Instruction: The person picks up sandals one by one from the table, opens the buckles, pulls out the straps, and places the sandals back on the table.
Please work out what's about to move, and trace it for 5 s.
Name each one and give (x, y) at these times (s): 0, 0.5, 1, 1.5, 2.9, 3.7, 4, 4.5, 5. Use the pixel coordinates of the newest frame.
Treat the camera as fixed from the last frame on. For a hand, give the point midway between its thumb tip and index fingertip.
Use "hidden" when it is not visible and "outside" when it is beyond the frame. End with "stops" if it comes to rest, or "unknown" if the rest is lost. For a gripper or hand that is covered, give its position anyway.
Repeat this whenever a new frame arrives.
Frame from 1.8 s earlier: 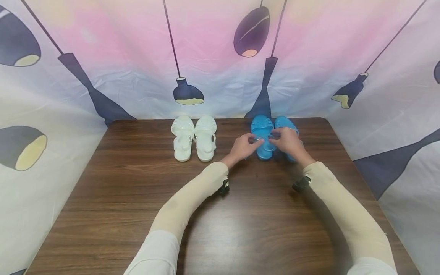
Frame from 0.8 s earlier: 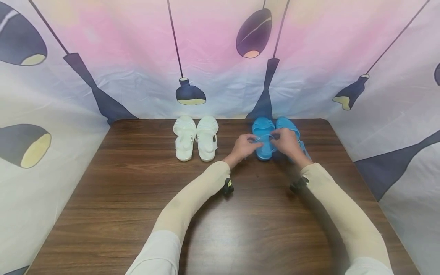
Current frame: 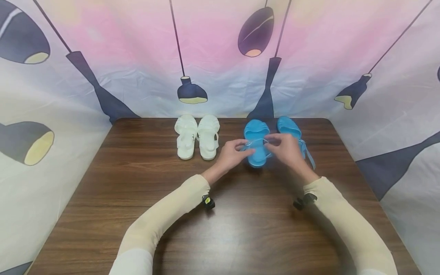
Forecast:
blue jelly sandal: (257, 143) (246, 154) (239, 167) (236, 175) stops
left hand: (247, 145) (235, 159) (229, 173) (225, 183) (217, 189) stops
right hand: (260, 141) (249, 154) (243, 169) (239, 178) (220, 183) (221, 187) stops

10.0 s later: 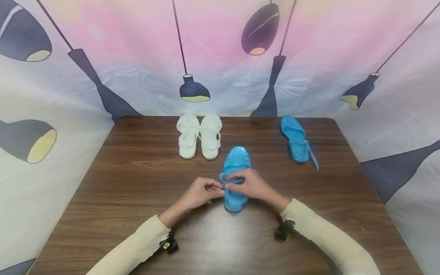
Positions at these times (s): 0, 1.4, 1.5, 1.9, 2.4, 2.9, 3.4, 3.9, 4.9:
left hand: (218, 192) (217, 174) (215, 173) (209, 178) (205, 185) (213, 181) (225, 183) (226, 186) (223, 186)
right hand: (220, 184) (221, 187) (221, 186) (221, 185) (222, 184) (229, 180) (228, 179) (227, 183) (233, 182)

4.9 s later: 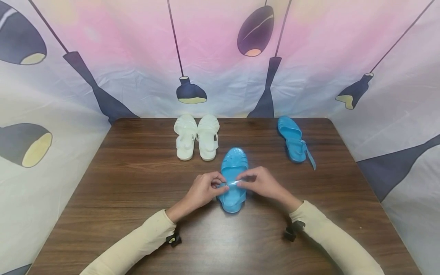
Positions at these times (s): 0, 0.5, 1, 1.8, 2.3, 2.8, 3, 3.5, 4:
right hand: (230, 182) (223, 183) (227, 182) (225, 176) (222, 185) (222, 185) (223, 183) (231, 180) (233, 178)

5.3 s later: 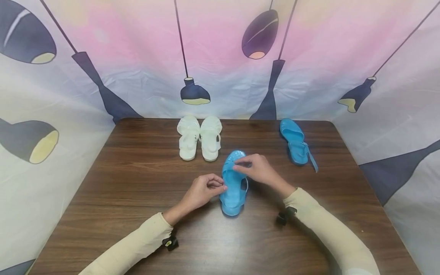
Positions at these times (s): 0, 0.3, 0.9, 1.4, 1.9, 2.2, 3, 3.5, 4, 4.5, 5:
blue jelly sandal: (233, 183) (234, 182) (235, 183) (235, 182) (236, 183) (238, 182) (255, 162) (267, 146) (271, 138) stops
left hand: (220, 187) (218, 182) (219, 188) (221, 189) (223, 190) (225, 188) (242, 168) (254, 152) (260, 143) stops
right hand: (228, 166) (238, 167) (239, 190) (236, 192) (237, 193) (239, 190) (256, 169) (269, 151) (284, 139) (300, 138) (300, 141)

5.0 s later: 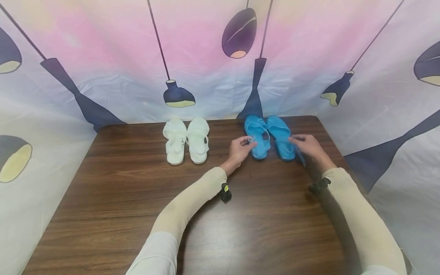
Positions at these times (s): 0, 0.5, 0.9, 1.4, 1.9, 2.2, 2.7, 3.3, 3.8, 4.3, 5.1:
blue jelly sandal: (282, 138) (282, 138) (283, 138) (284, 138) (285, 132) (277, 132) (260, 137) (239, 153) (228, 168) (225, 177) (224, 180)
left hand: (250, 140) (251, 140) (250, 139) (248, 134) (265, 131) (269, 135) (255, 141) (233, 160) (221, 177) (218, 185) (215, 186)
right hand: (286, 138) (285, 139) (288, 139) (290, 138) (292, 132) (285, 133) (267, 140) (244, 160) (232, 175) (229, 183) (227, 188)

